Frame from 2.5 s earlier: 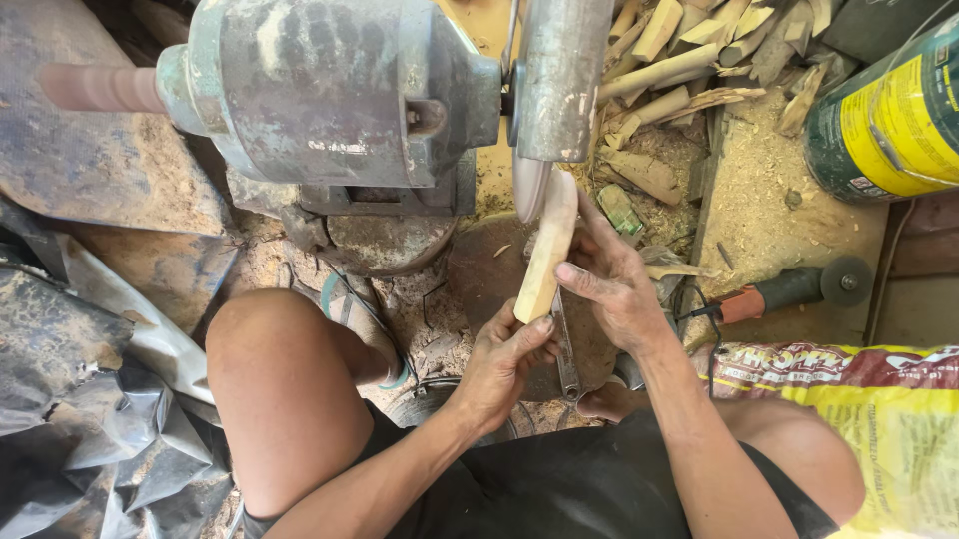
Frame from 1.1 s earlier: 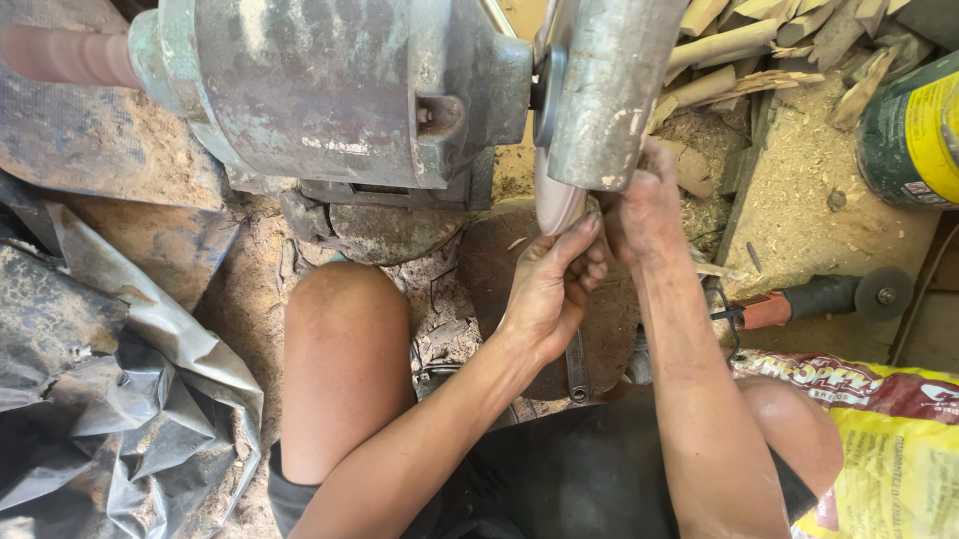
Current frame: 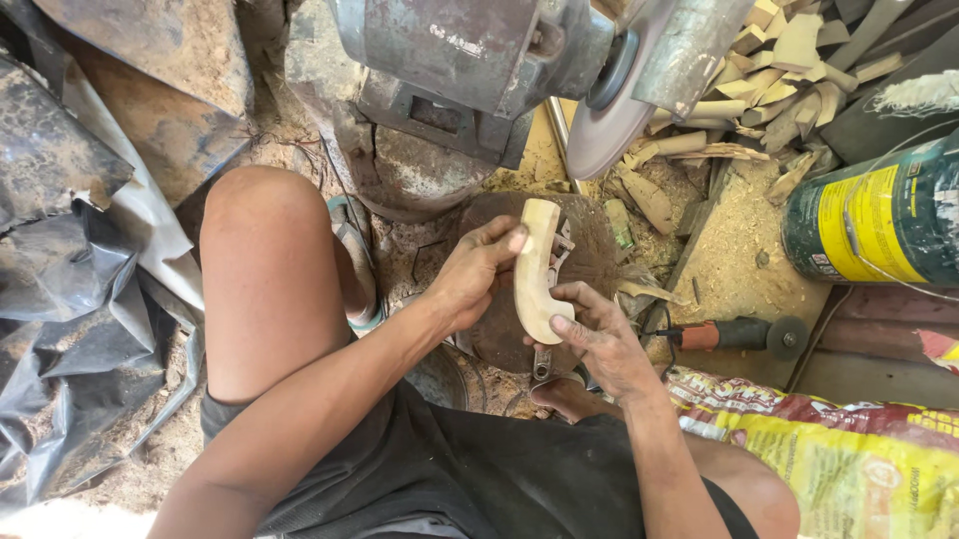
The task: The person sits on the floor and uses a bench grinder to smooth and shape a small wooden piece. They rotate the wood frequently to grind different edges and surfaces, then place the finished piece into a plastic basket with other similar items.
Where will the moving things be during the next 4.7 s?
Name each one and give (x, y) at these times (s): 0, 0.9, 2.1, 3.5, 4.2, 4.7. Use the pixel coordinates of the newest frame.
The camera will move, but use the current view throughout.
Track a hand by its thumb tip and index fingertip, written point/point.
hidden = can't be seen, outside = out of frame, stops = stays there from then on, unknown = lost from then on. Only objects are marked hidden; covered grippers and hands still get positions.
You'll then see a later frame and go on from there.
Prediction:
curved pale wooden handle: (533, 273) (550, 285) (599, 196) (589, 201) (584, 205) (581, 222)
left hand: (526, 230)/(540, 228) (533, 263)/(554, 265) (572, 219)/(570, 201) (565, 224)/(558, 210) (561, 218)/(560, 206) (532, 271)/(526, 252)
right hand: (554, 321)/(543, 297) (592, 270)/(572, 238) (623, 184)/(630, 150) (614, 186)/(619, 156) (609, 178)/(610, 153) (590, 236)/(597, 195)

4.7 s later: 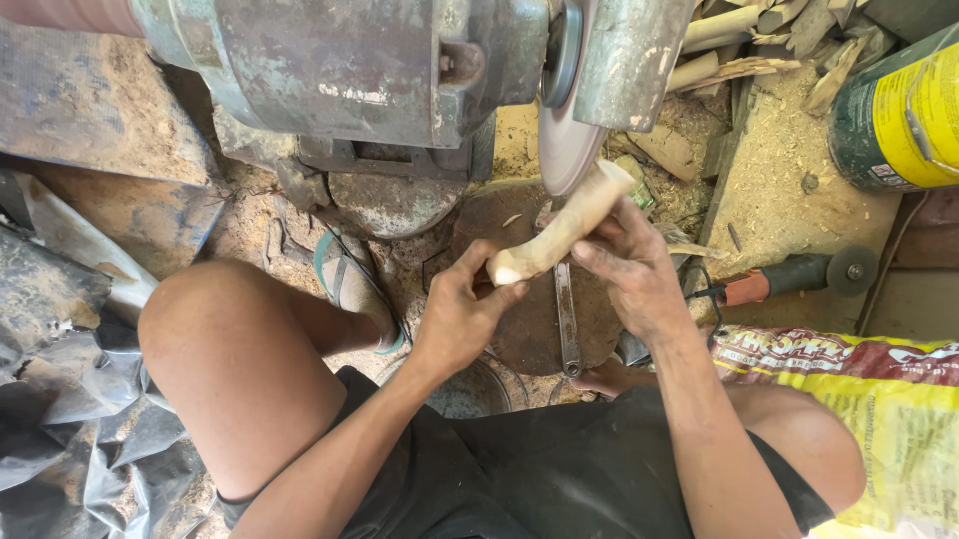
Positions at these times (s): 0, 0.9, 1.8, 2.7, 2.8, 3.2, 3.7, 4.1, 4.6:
curved pale wooden handle: (566, 228) (574, 196) (569, 200) (566, 198) (563, 199) (567, 195) (569, 197) (593, 250) (620, 294)
left hand: (522, 291)/(513, 268) (543, 213)/(541, 194) (542, 213)/(539, 194) (536, 211)/(535, 197) (536, 214)/(534, 198) (536, 216)/(535, 206) (535, 230)/(531, 221) (567, 296)/(565, 276) (581, 282)/(586, 258)
right hand: (576, 249)/(580, 191) (591, 184)/(604, 128) (592, 184)/(600, 130) (588, 178)/(587, 132) (588, 180)/(586, 132) (583, 184)/(579, 137) (582, 198)/(574, 154) (613, 231)/(597, 195) (663, 329)/(675, 312)

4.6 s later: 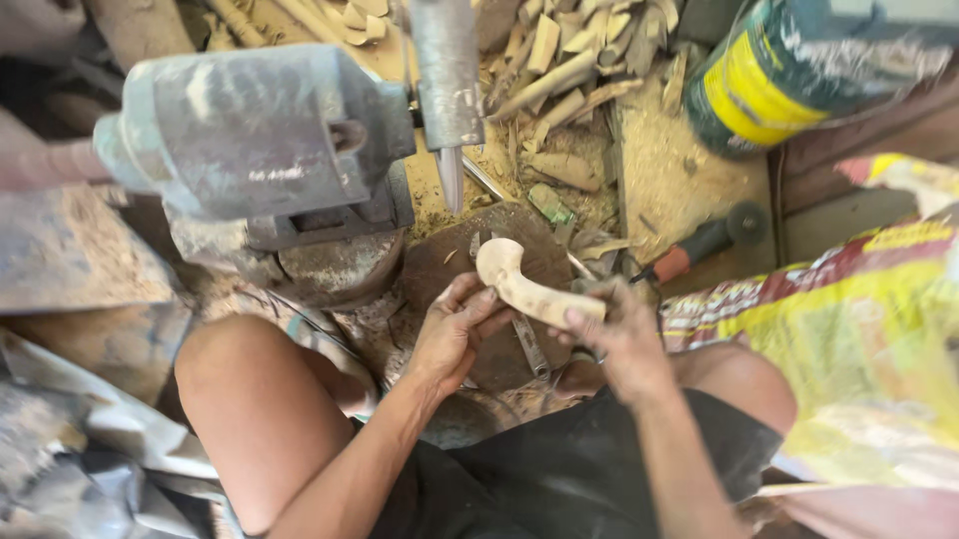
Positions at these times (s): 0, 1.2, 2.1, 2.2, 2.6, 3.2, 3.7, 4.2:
curved pale wooden handle: (529, 293) (649, 371) (592, 345) (590, 343) (575, 339) (546, 322) (494, 224) (467, 210)
left hand: (492, 293)/(495, 274) (590, 331)/(597, 316) (584, 299)/(585, 301) (581, 296)/(580, 299) (558, 289)/(565, 299) (515, 276)/(519, 277) (487, 264)/(462, 235) (485, 238)/(452, 218)
right hand: (569, 310)/(580, 294) (641, 419)/(678, 410) (568, 441)/(607, 374) (566, 438)/(605, 374) (571, 418)/(598, 359) (526, 375)/(550, 299) (500, 268)/(494, 194) (476, 234)/(464, 178)

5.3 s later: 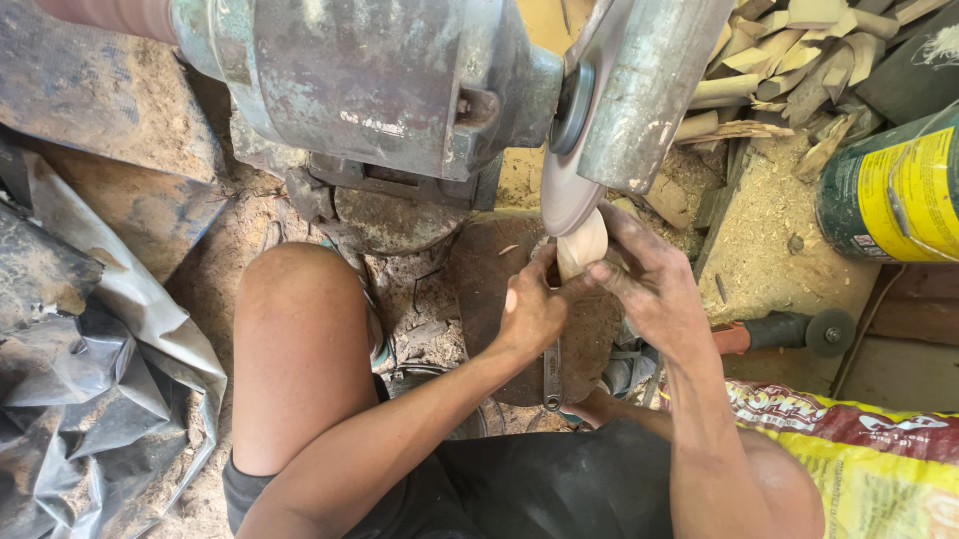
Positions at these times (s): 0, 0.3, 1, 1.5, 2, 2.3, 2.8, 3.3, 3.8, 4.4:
curved pale wooden handle: (580, 246) (581, 247) (574, 254) (628, 309) (640, 327) (634, 318) (629, 305) (593, 267) (584, 246) (604, 240)
left hand: (593, 276)/(575, 249) (599, 282)/(576, 253) (560, 305)/(525, 269) (590, 370)/(586, 323) (611, 397)/(608, 344) (600, 376)/(596, 324) (578, 344)/(574, 306) (593, 334)/(572, 282) (601, 321)/(587, 290) (611, 273)/(609, 266)
right hand: (586, 268)/(596, 205) (584, 273)/(594, 209) (626, 270)/(619, 225) (698, 313)/(676, 270) (683, 332)/(670, 279) (677, 326)/(666, 270) (679, 314)/(664, 253) (619, 283)/(620, 217) (601, 247)/(599, 192) (631, 196)/(626, 163)

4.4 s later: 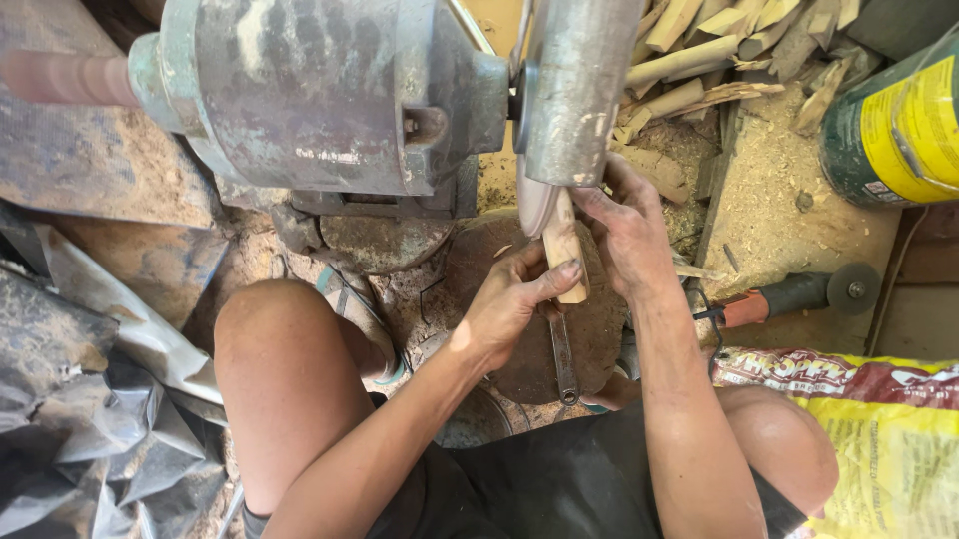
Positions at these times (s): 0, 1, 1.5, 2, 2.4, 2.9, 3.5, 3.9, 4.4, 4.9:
curved pale wooden handle: (562, 240) (580, 306) (552, 271) (545, 266) (542, 256) (543, 266) (552, 285) (542, 277) (532, 269) (553, 284)
left hand: (573, 271)/(576, 263) (559, 334)/(574, 312) (559, 324)/(544, 288) (558, 305)/(552, 279) (551, 287)/(554, 264) (548, 292)/(562, 282) (563, 328)/(551, 305) (549, 305)/(558, 286) (528, 278)/(544, 277) (558, 313)/(570, 304)
right hand: (578, 192)/(571, 158) (622, 329)/(637, 254) (598, 294)/(592, 229) (568, 266)/(570, 204) (550, 238)/(556, 180) (548, 246)/(555, 192) (571, 283)/(577, 219) (553, 257)/(557, 196) (548, 236)/(560, 184) (567, 264)/(570, 208)

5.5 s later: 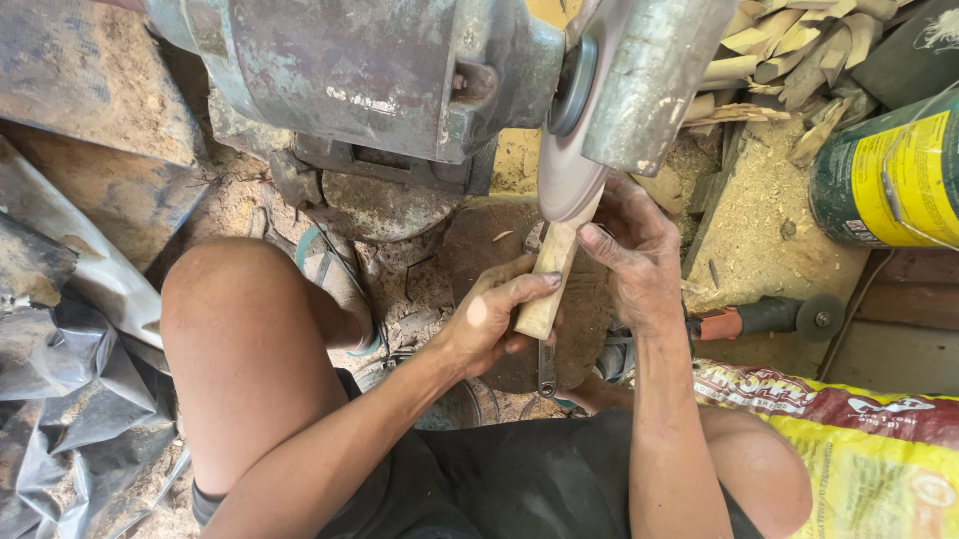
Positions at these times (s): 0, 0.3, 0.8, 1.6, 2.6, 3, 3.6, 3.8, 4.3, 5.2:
curved pale wooden handle: (559, 255) (552, 251) (545, 244) (550, 252) (537, 242) (535, 241) (539, 249) (535, 246) (535, 246) (548, 255)
left hand: (551, 275)/(563, 265) (544, 263)/(556, 271) (529, 249)/(534, 269) (538, 266)/(540, 272) (514, 240)/(520, 260) (513, 236)/(516, 256) (518, 259)/(520, 277) (514, 251)/(514, 269) (513, 255)/(517, 267) (537, 273)/(546, 272)
right hand: (580, 232)/(596, 176) (578, 226)/(599, 176) (578, 227)/(610, 188) (580, 242)/(614, 205) (573, 234)/(605, 209) (570, 235)/(604, 217) (571, 241)/(598, 218) (571, 241)/(600, 221) (571, 237)/(593, 214) (579, 238)/(593, 201)

